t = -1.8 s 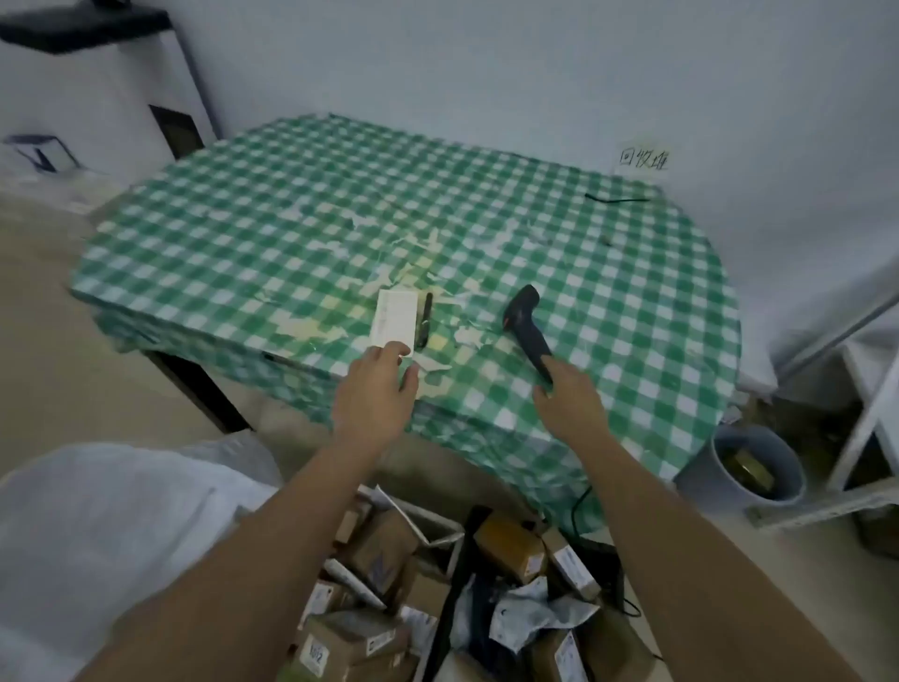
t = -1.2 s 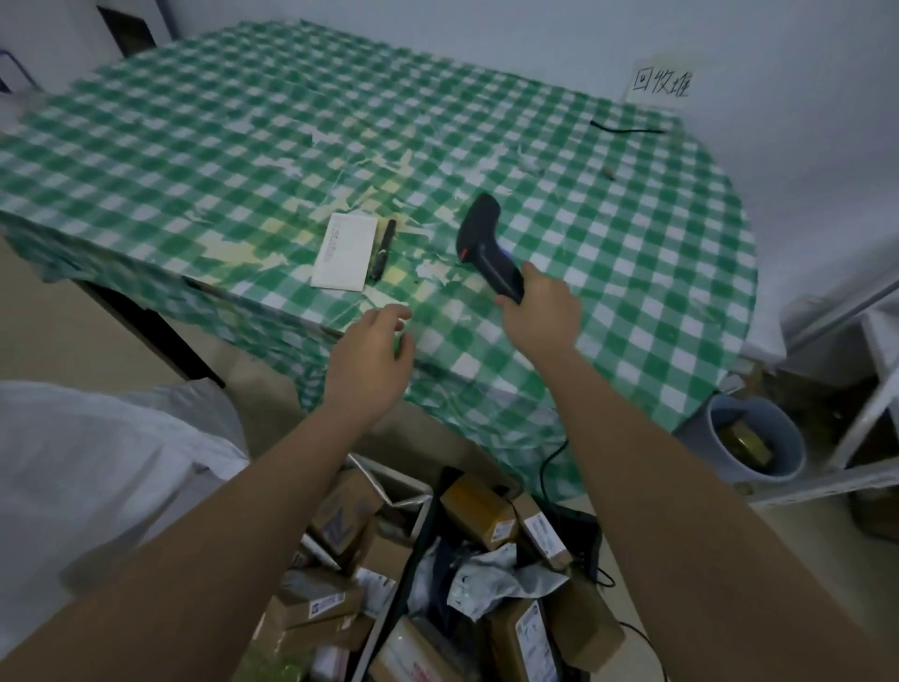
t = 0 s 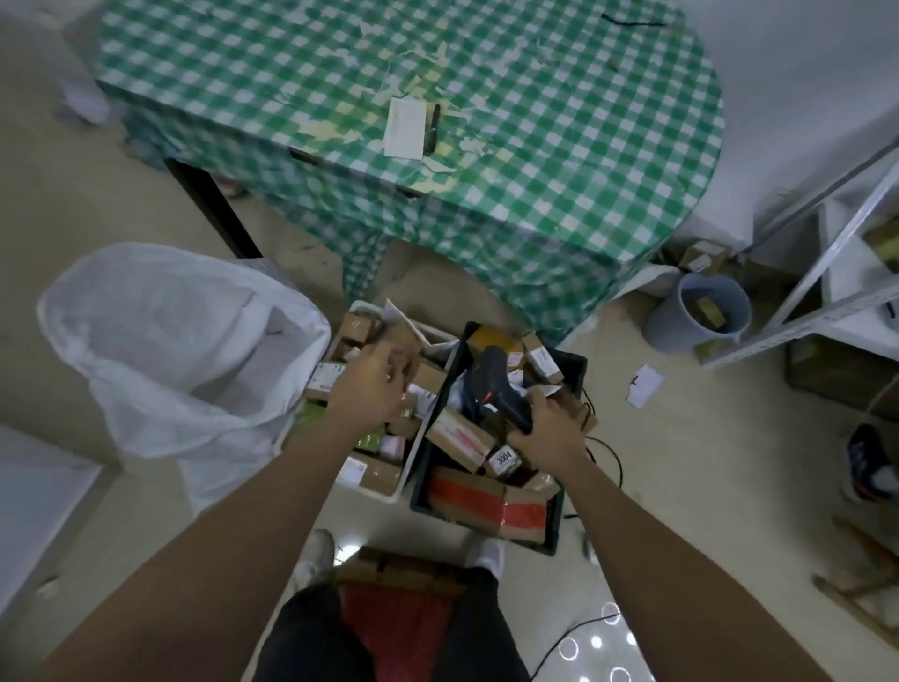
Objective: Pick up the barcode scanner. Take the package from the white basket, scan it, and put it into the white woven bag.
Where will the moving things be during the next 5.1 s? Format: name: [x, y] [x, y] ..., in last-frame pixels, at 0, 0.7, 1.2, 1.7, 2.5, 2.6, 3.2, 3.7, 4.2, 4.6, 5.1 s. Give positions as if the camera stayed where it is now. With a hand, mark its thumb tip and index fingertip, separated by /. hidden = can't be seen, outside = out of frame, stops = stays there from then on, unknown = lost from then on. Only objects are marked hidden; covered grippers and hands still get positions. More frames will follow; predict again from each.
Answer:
black barcode scanner: [493, 384] [378, 412] [388, 363] [389, 371] [304, 404] [301, 399] [320, 360] [314, 417] [316, 416] [300, 366] [330, 364]
brown box with yellow-marked label: [371, 405] [371, 405] [373, 394] [364, 387] [275, 396] [277, 387] [293, 350] [290, 375] [285, 377] [214, 363] [226, 407]
left hand: [396, 363]/[399, 359] [305, 421]/[308, 406] [375, 403]/[337, 372] [355, 425]/[314, 377] [235, 426]/[212, 422] [240, 425]/[214, 408] [261, 382]/[252, 361] [254, 406]/[240, 393] [250, 403]/[236, 390] [199, 377]/[175, 368] [259, 369]/[254, 357]
right hand: [511, 433]/[524, 407] [385, 437]/[406, 424] [386, 386]/[401, 382] [382, 392]/[394, 390] [292, 424]/[311, 415] [288, 423]/[312, 410] [327, 385]/[331, 376] [318, 437]/[324, 430] [322, 436]/[328, 434] [303, 384]/[309, 382] [327, 379]/[336, 382]

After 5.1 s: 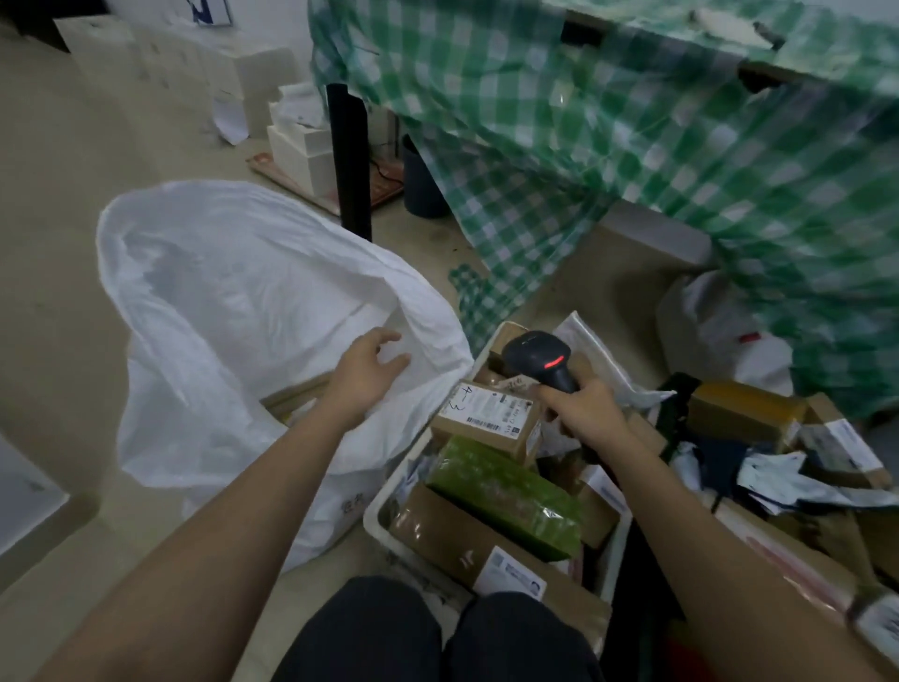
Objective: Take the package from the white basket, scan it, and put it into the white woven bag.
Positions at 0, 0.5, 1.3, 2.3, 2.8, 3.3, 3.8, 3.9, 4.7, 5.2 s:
black barcode scanner: [541, 359] [580, 419] [689, 376] [616, 386] [589, 378] [604, 398] [611, 341] [624, 330] [601, 365] [542, 340]
green box marked 5-2: [504, 496] [515, 501] [517, 407] [506, 413] [502, 427] [515, 450] [522, 419] [504, 391] [454, 322] [401, 321]
left hand: [407, 353]/[398, 336] [463, 518]/[488, 438] [490, 429]/[460, 346] [461, 399]/[442, 370] [476, 453]/[447, 396] [511, 440]/[480, 425] [510, 428]/[489, 393] [501, 407]/[471, 372] [454, 359]/[409, 322] [392, 347]/[354, 320]
right hand: [529, 387]/[545, 394] [569, 449]/[581, 458] [652, 394]/[653, 414] [593, 402]/[599, 411] [566, 398]/[582, 399] [580, 412]/[590, 426] [591, 369]/[603, 382] [605, 365]/[618, 381] [584, 422]/[603, 440] [533, 386]/[549, 395]

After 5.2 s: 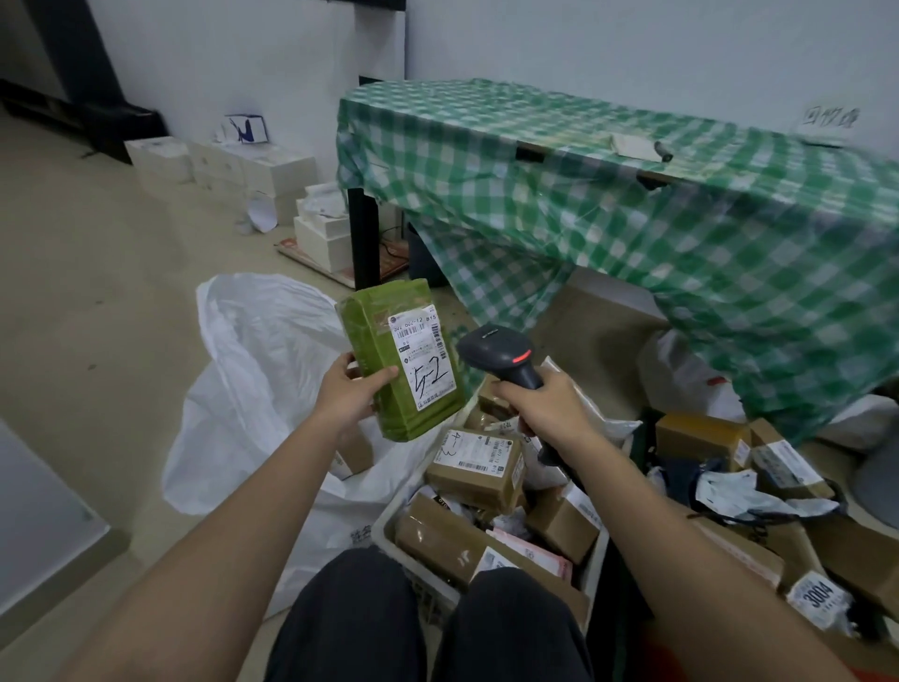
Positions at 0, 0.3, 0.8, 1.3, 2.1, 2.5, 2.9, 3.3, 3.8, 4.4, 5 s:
black barcode scanner: [499, 354] [463, 358] [510, 385] [524, 429] [588, 329] [632, 321] [606, 339] [581, 321] [551, 351] [530, 349] [482, 369]
green box marked 5-2: [403, 359] [341, 379] [385, 467] stops
brown box marked 4-3: [476, 467] [476, 467] [476, 467] [478, 458] [505, 401] [515, 364] [516, 390] [493, 374] [463, 334] [436, 346] [323, 407]
left hand: [395, 368]/[368, 352] [341, 375]/[318, 363] [416, 398]/[404, 379] [469, 453]/[454, 444] [478, 394]/[461, 393] [498, 377]/[479, 382] [498, 417]/[471, 381] [481, 403]/[437, 352] [466, 358]/[425, 311] [438, 369]/[398, 322] [389, 396]/[371, 370]
right hand: [494, 387]/[506, 393] [458, 385]/[469, 389] [503, 409]/[513, 414] [517, 444]/[525, 447] [560, 350]/[565, 358] [602, 341]/[612, 349] [572, 368]/[582, 368] [555, 345]/[566, 358] [539, 387]/[554, 410] [517, 384]/[524, 394] [475, 393]/[480, 401]

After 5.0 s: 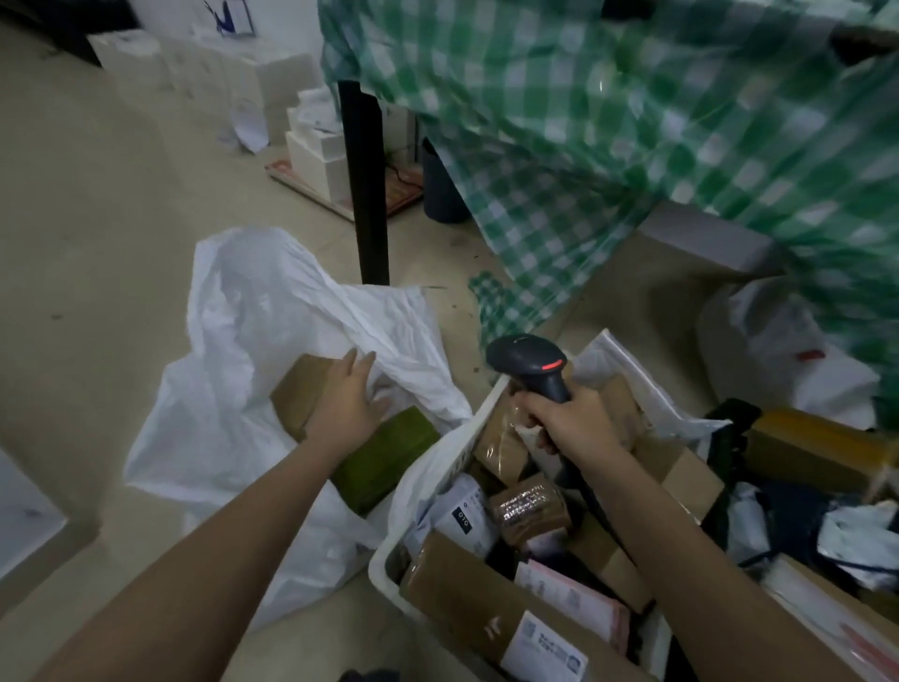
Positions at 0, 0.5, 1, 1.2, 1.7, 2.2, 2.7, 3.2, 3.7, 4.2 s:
black barcode scanner: [530, 363] [597, 440] [597, 512] [625, 486] [578, 450] [532, 469] [526, 449] [587, 345] [525, 409] [539, 473]
brown box marked 4-3: [309, 394] [342, 450] stops
long brown cardboard box: [523, 630] [523, 630] [546, 657] [548, 613] [502, 520] [481, 522] [466, 517] [460, 465] [462, 504] [463, 510]
left hand: [394, 389]/[370, 350] [498, 542]/[495, 508] [442, 643]/[471, 544] [488, 555]/[476, 476] [462, 429]/[439, 426] [442, 503]/[402, 427] [442, 427]/[401, 401] [532, 395]/[510, 352] [452, 519]/[457, 481] [435, 525]/[406, 523]
right hand: [518, 398]/[526, 410] [586, 472]/[593, 486] [586, 548]/[600, 554] [614, 527]/[623, 538] [560, 487]/[571, 488] [520, 498]/[535, 489] [510, 479]/[526, 482] [550, 393]/[567, 374] [520, 446]/[535, 433] [539, 516]/[546, 497]

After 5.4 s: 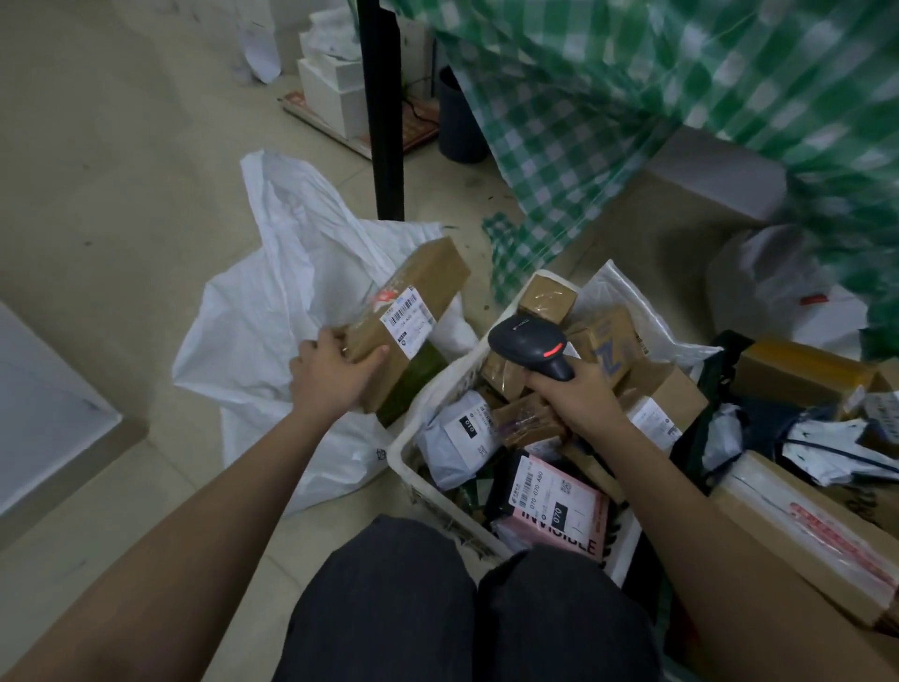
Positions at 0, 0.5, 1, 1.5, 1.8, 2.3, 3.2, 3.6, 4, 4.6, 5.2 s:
black barcode scanner: [531, 345] [469, 307] [485, 306] [484, 285] [468, 322] [463, 326] [517, 337] [628, 369] [639, 367] [587, 275] [554, 284]
long brown cardboard box: [403, 316] [307, 320] [384, 324] [347, 314] stops
small flat white mailer: [573, 366] [573, 366] [573, 366] [573, 366] [573, 366] [573, 366] [573, 366] [573, 366] [591, 375] [518, 290] [468, 315]
white woven bag: [309, 323] [309, 323] [309, 323] [327, 320] [323, 323] [312, 317] [286, 331] stops
left hand: [388, 346]/[345, 336] [292, 349]/[247, 321] [381, 324]/[363, 297] [365, 333]/[357, 300] [282, 358]/[289, 342] [215, 362]/[218, 358] [293, 346]/[293, 343] [508, 324]/[506, 318] [565, 363]/[568, 359] [469, 302]/[476, 290] [412, 318]/[408, 308]
right hand: [520, 375]/[538, 384] [461, 333]/[472, 340] [478, 331]/[492, 340] [476, 310]/[486, 318] [461, 348]/[472, 356] [457, 357]/[471, 364] [506, 367]/[513, 377] [602, 389]/[607, 407] [614, 386]/[615, 398] [554, 291]/[564, 300] [520, 333]/[538, 317]

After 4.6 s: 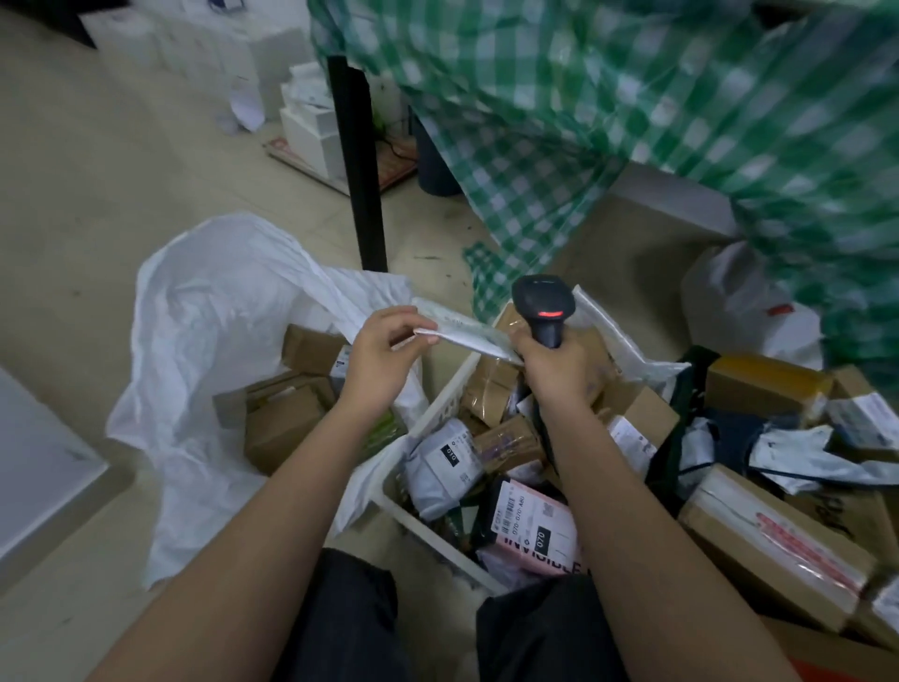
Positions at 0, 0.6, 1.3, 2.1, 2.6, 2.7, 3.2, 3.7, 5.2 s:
black barcode scanner: [544, 307] [514, 316] [468, 349] [461, 346] [456, 341] [455, 336] [475, 357] [519, 383] [474, 384]
small flat white mailer: [465, 330] [430, 351] [391, 310] [383, 305] [333, 329] [299, 353] [302, 415] stops
gray plastic parcel with label: [444, 468] [444, 468] [444, 468] [444, 468] [444, 468] [444, 468] [444, 468] [444, 467] [432, 388]
left hand: [434, 338]/[438, 327] [382, 356]/[378, 346] [364, 338]/[353, 329] [358, 339]/[344, 328] [306, 352]/[294, 344] [275, 364]/[265, 360] [303, 371]/[284, 356] [424, 476]/[433, 442] [422, 401]/[404, 380]
right hand: [514, 324]/[525, 331] [486, 365]/[501, 348] [455, 376]/[471, 389] [448, 377]/[467, 392] [441, 370]/[461, 384] [440, 365]/[460, 381] [465, 384]/[478, 393] [508, 408]/[521, 418] [458, 416]/[472, 411]

